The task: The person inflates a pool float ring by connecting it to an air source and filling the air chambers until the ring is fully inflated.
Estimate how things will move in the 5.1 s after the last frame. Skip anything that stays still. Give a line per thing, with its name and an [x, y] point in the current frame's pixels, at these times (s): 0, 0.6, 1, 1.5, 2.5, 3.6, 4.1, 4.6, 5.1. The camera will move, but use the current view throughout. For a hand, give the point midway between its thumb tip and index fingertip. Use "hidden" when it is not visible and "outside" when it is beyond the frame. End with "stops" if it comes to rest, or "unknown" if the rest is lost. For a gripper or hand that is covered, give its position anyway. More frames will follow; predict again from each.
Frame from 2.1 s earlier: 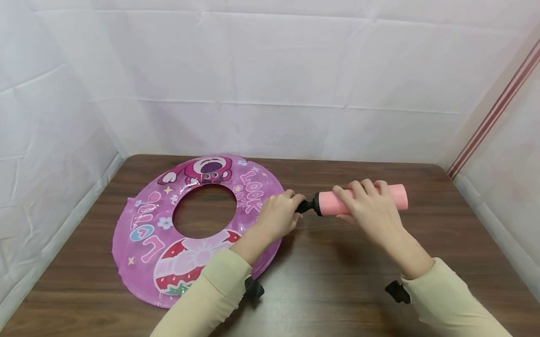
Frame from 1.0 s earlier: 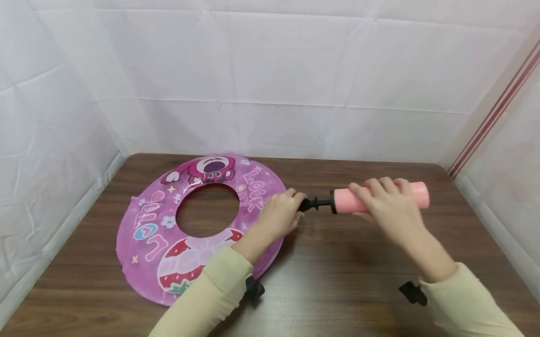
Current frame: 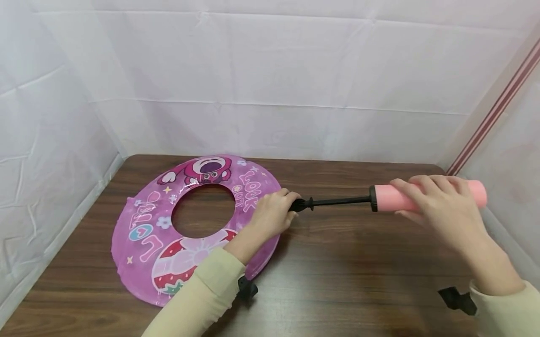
pink hand air pump: [390, 198] [347, 202] [372, 200] [357, 196] [398, 202] [376, 204] [355, 203] [356, 202] [392, 201]
right hand: [381, 195] [326, 200] [359, 198] [335, 196] [386, 200] [366, 201] [334, 199] [337, 200] [382, 198]

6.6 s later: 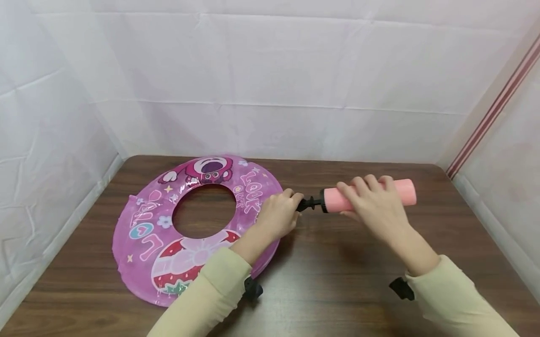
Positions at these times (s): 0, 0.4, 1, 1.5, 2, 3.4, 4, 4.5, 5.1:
pink hand air pump: [357, 198] [354, 202] [377, 199] [349, 200] [386, 199] [392, 198] [351, 201] [386, 196] [354, 203]
right hand: [334, 196] [333, 200] [372, 194] [331, 199] [381, 196] [386, 196] [330, 201] [381, 194] [331, 200]

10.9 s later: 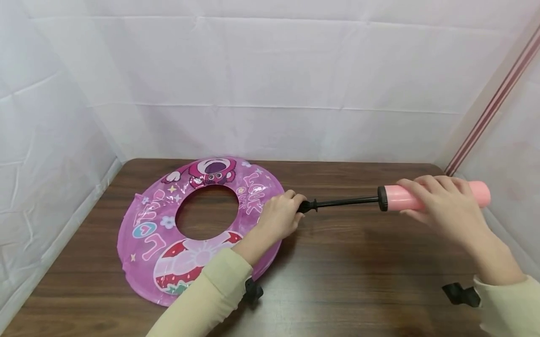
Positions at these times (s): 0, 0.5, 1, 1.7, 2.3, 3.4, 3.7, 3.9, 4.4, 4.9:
pink hand air pump: [396, 198] [358, 202] [366, 207] [358, 207] [365, 208] [356, 203] [379, 204] [397, 202] [355, 202] [368, 206]
right hand: [383, 196] [332, 200] [352, 202] [334, 203] [348, 205] [332, 202] [367, 201] [383, 200] [327, 201] [350, 203]

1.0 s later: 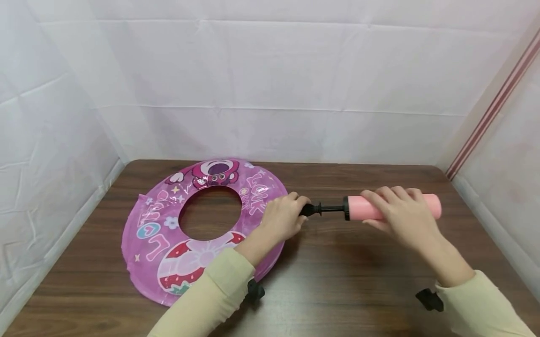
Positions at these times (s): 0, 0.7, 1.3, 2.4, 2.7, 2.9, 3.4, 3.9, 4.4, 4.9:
pink hand air pump: [370, 208] [361, 207] [369, 209] [359, 204] [382, 204] [401, 203] [358, 203] [371, 207] [368, 204] [357, 205]
right hand: [355, 203] [337, 204] [351, 206] [335, 202] [370, 201] [386, 200] [330, 202] [353, 203] [346, 201] [331, 204]

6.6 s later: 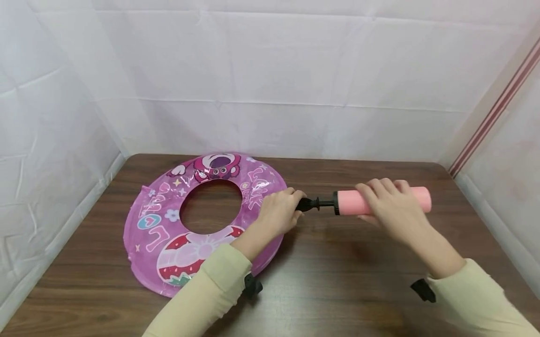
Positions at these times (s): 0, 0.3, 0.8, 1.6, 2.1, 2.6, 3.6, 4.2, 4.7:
pink hand air pump: [364, 202] [403, 201] [359, 198] [403, 197] [361, 194] [366, 197] [355, 196] [396, 194] [361, 197]
right hand: [350, 199] [399, 197] [340, 196] [396, 195] [341, 194] [352, 195] [333, 195] [388, 193] [341, 196]

